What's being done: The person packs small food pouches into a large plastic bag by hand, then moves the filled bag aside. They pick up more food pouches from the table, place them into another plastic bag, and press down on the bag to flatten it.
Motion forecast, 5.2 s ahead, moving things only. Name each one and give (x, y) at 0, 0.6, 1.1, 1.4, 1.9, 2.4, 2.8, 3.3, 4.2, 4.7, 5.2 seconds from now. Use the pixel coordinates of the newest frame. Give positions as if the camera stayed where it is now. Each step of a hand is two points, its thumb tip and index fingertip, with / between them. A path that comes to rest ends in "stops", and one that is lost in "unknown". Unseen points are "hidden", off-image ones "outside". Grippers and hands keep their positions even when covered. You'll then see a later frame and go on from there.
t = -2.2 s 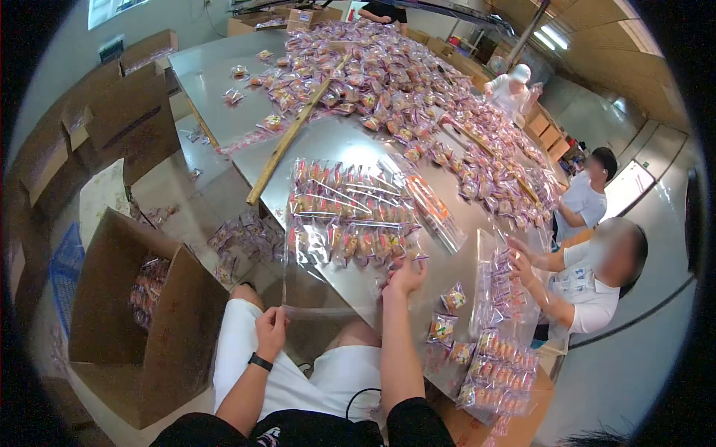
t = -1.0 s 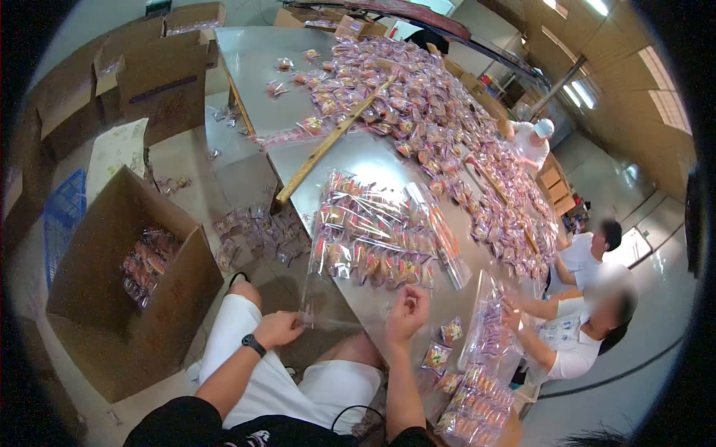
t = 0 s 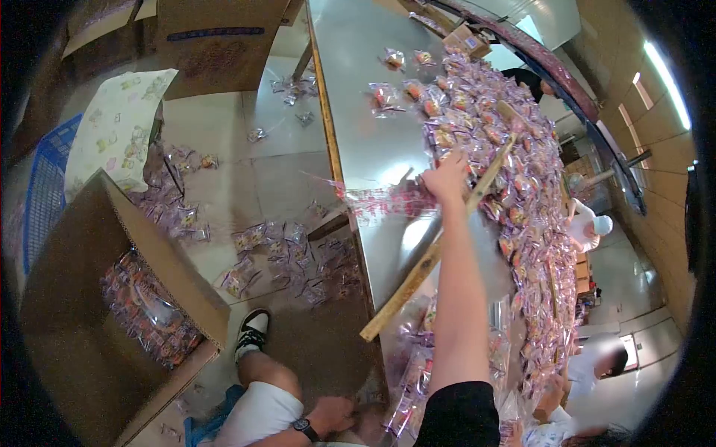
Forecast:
large clear plastic bag of pouches: (412, 374) (427, 368) (442, 389) stops
small purple-edged snack pouch: hidden (440, 155) outside outside outside outside outside outside outside outside hidden
small purple-edged snack pouch: (444, 163) (442, 160) outside outside outside (435, 443) outside outside outside outside (434, 441)
left hand: (356, 419)/(346, 413) (367, 421)/(359, 413) outside outside outside outside outside outside outside outside outside
right hand: (425, 167)/(460, 144) (432, 165)/(465, 135) outside outside outside outside/(449, 443) outside outside outside outside outside/(446, 441)

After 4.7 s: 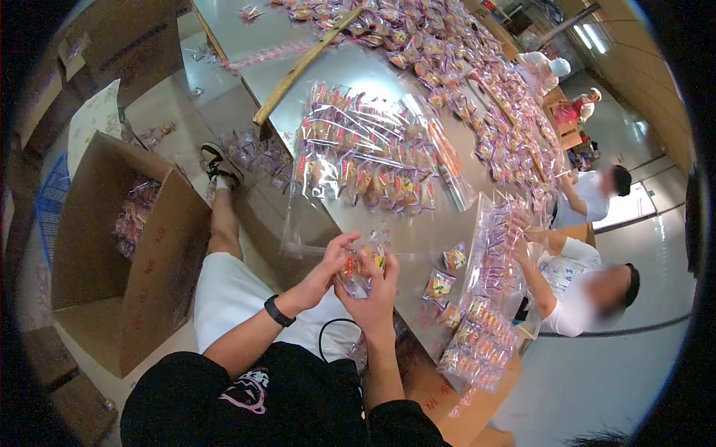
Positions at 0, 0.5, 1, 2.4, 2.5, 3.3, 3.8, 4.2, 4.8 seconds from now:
large clear plastic bag of pouches: (362, 165) (364, 161) (362, 155) (356, 144) (356, 145) (348, 136) stops
small purple-edged snack pouch: (375, 257) (391, 232) (378, 203) (367, 182) (368, 183) (369, 172) (374, 162) (375, 170) (386, 184)
left hand: (342, 253)/(355, 235) (346, 226)/(359, 199) (350, 190)/(352, 173) (346, 180)/(349, 161) (347, 179)/(348, 160) (346, 171)/(345, 149) (346, 173)/(356, 146) (363, 183)/(357, 147) (359, 174)/(367, 138)
right hand: (337, 282)/(365, 248) (382, 244)/(399, 224) (363, 214)/(387, 193) (357, 196)/(370, 173) (359, 195)/(372, 171) (363, 180)/(370, 157) (362, 161)/(372, 150) (378, 179)/(368, 138) (382, 185)/(391, 165)

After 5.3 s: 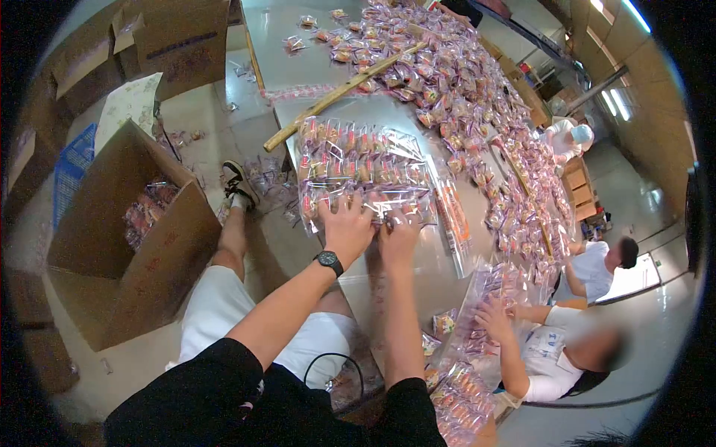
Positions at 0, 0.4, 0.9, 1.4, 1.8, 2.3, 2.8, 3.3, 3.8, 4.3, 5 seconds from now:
large clear plastic bag of pouches: (364, 181) (362, 177) (366, 178) (365, 180) (367, 191) (384, 251) (389, 251) stops
small purple-edged snack pouch: (387, 227) (389, 228) (389, 225) (389, 229) (369, 302) (369, 302) (369, 302) (369, 302) (369, 302) (365, 299) (352, 303)
left hand: (366, 222)/(372, 196) (366, 210)/(372, 192) (363, 210)/(367, 191) (365, 213)/(371, 192) (365, 218)/(372, 198) (363, 267)/(380, 251) (385, 286)/(402, 273) (382, 283)/(395, 270) (384, 276)/(395, 263) (355, 275)/(366, 255) (355, 280)/(367, 240)
right hand: (383, 223)/(390, 207) (386, 224)/(390, 218) (385, 217)/(397, 205) (386, 221)/(396, 208) (422, 262)/(425, 262) (405, 341)/(411, 340) (388, 318)/(404, 303) (396, 299)/(415, 286) (395, 294)/(407, 274) (353, 313)/(383, 301) (355, 309)/(364, 287)

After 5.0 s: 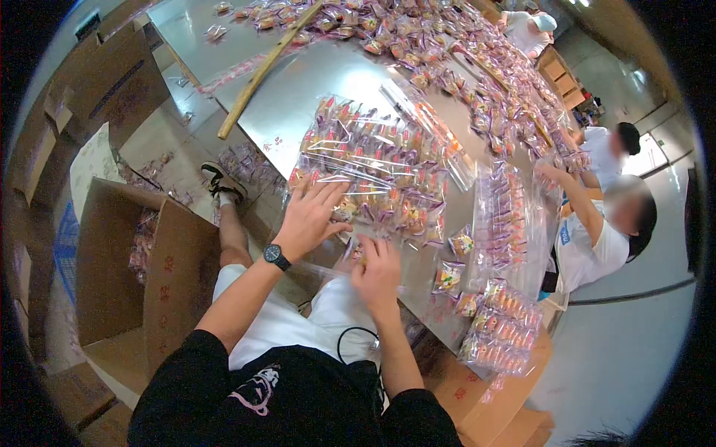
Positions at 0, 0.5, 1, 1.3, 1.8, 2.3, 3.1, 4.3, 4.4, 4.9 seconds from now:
small purple-edged snack pouch: (358, 253) (347, 223) (351, 209) (352, 205) (350, 208) (347, 204) (349, 203) (355, 201) (355, 202) (355, 210)
left hand: (349, 228)/(345, 183) (333, 218)/(341, 194) (340, 215)/(339, 194) (342, 208)/(339, 189) (349, 222)/(340, 185) (337, 220)/(340, 190) (345, 217)/(339, 186) (343, 205)/(345, 184) (344, 204)/(345, 181) (349, 205)/(353, 175)
right hand: (360, 258)/(361, 232) (342, 226)/(353, 205) (351, 224)/(357, 187) (349, 216)/(361, 186) (355, 220)/(362, 188) (364, 214)/(363, 190) (359, 212)/(364, 197) (354, 213)/(374, 184) (354, 217)/(374, 189) (366, 212)/(371, 202)

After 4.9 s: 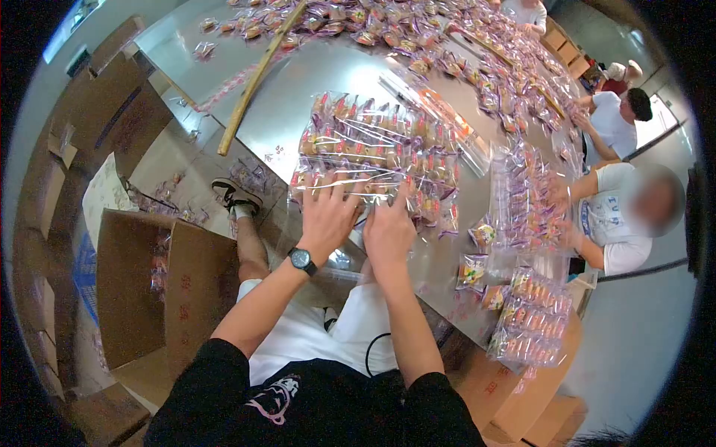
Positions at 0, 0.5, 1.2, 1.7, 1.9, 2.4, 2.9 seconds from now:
small purple-edged snack pouch: (367, 210) (369, 214) (390, 225) (405, 243) (410, 246) (394, 244) (383, 220)
left hand: (358, 207)/(358, 176) (357, 201)/(363, 177) (364, 209)/(378, 184) (395, 217)/(404, 186) (377, 205)/(399, 186) (371, 212)/(377, 188) (364, 204)/(372, 175)
right hand: (377, 213)/(381, 201) (375, 206)/(382, 186) (383, 227)/(403, 200) (395, 255)/(415, 234) (401, 255)/(421, 238) (400, 247)/(411, 232) (376, 237)/(386, 217)

